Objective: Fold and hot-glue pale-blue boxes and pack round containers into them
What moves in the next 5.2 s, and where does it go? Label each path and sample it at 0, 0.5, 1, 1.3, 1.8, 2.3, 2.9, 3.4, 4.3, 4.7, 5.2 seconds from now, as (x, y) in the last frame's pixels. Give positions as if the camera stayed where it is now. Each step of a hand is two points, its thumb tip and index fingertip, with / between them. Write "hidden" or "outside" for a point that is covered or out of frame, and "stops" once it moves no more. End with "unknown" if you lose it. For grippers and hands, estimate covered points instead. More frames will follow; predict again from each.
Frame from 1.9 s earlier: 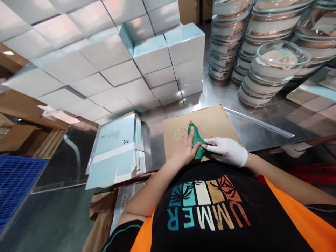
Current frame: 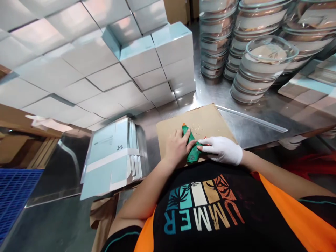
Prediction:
left hand: (194, 140)/(188, 133) (190, 129)/(185, 139) (175, 130)/(178, 132) (183, 128)/(182, 131) (147, 135)/(145, 136) (193, 144)/(187, 129) (195, 153)/(193, 138) (197, 148)/(187, 129) (196, 152)/(186, 134) (197, 156)/(188, 138) (193, 137)/(179, 136)

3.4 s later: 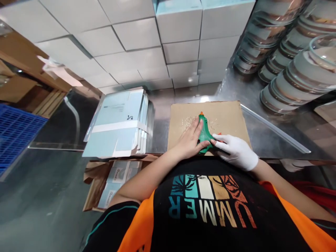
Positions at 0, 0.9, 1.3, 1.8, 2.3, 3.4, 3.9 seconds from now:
left hand: (210, 143)/(204, 121) (208, 147)/(201, 126) (207, 151)/(202, 131) (208, 131)/(193, 126) (199, 123)/(197, 128) (210, 142)/(199, 123) (212, 133)/(202, 116)

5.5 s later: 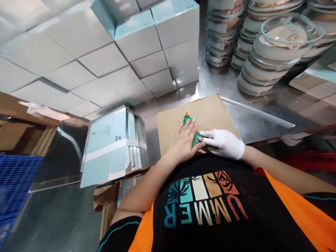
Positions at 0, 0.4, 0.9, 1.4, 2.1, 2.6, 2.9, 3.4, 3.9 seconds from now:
green hot glue gun: (195, 135) (195, 135) (193, 134) (217, 114) (215, 121) (218, 119) (218, 119) (213, 114) (213, 110)
left hand: (204, 141)/(197, 124) (198, 140)/(194, 125) (193, 142)/(186, 126) (183, 140)/(177, 130) (184, 141)/(178, 132) (182, 141)/(181, 136) (204, 140)/(197, 147) (212, 114)/(209, 124) (215, 121)/(205, 121)

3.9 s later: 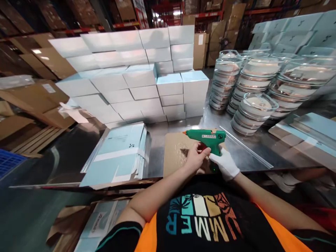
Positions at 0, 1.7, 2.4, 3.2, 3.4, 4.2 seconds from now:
green hot glue gun: (211, 139) hidden (203, 152) (211, 149) (212, 150) (212, 145)
left hand: (212, 146)/(205, 146) (201, 145)/(199, 151) (205, 178)/(211, 148) (198, 158)/(189, 136) (205, 169)/(197, 137) (218, 177)/(211, 152)

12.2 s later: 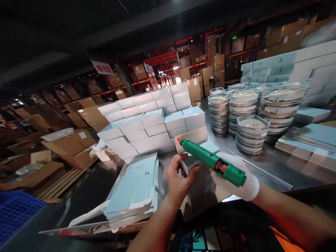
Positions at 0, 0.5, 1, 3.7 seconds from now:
green hot glue gun: (213, 161) (230, 151) (231, 172) (253, 166)
pale-blue cardboard box: (198, 172) (196, 176) (205, 179) hidden
round clear glass container: (253, 125) (253, 125) (253, 125) (245, 140)
left hand: (197, 165)/(187, 157) (187, 164)/(179, 157) (193, 170)/(186, 162) unknown
right hand: (211, 168)/(211, 171) (222, 152)/(221, 158) (217, 153)/(212, 145) (250, 130)/(252, 140)

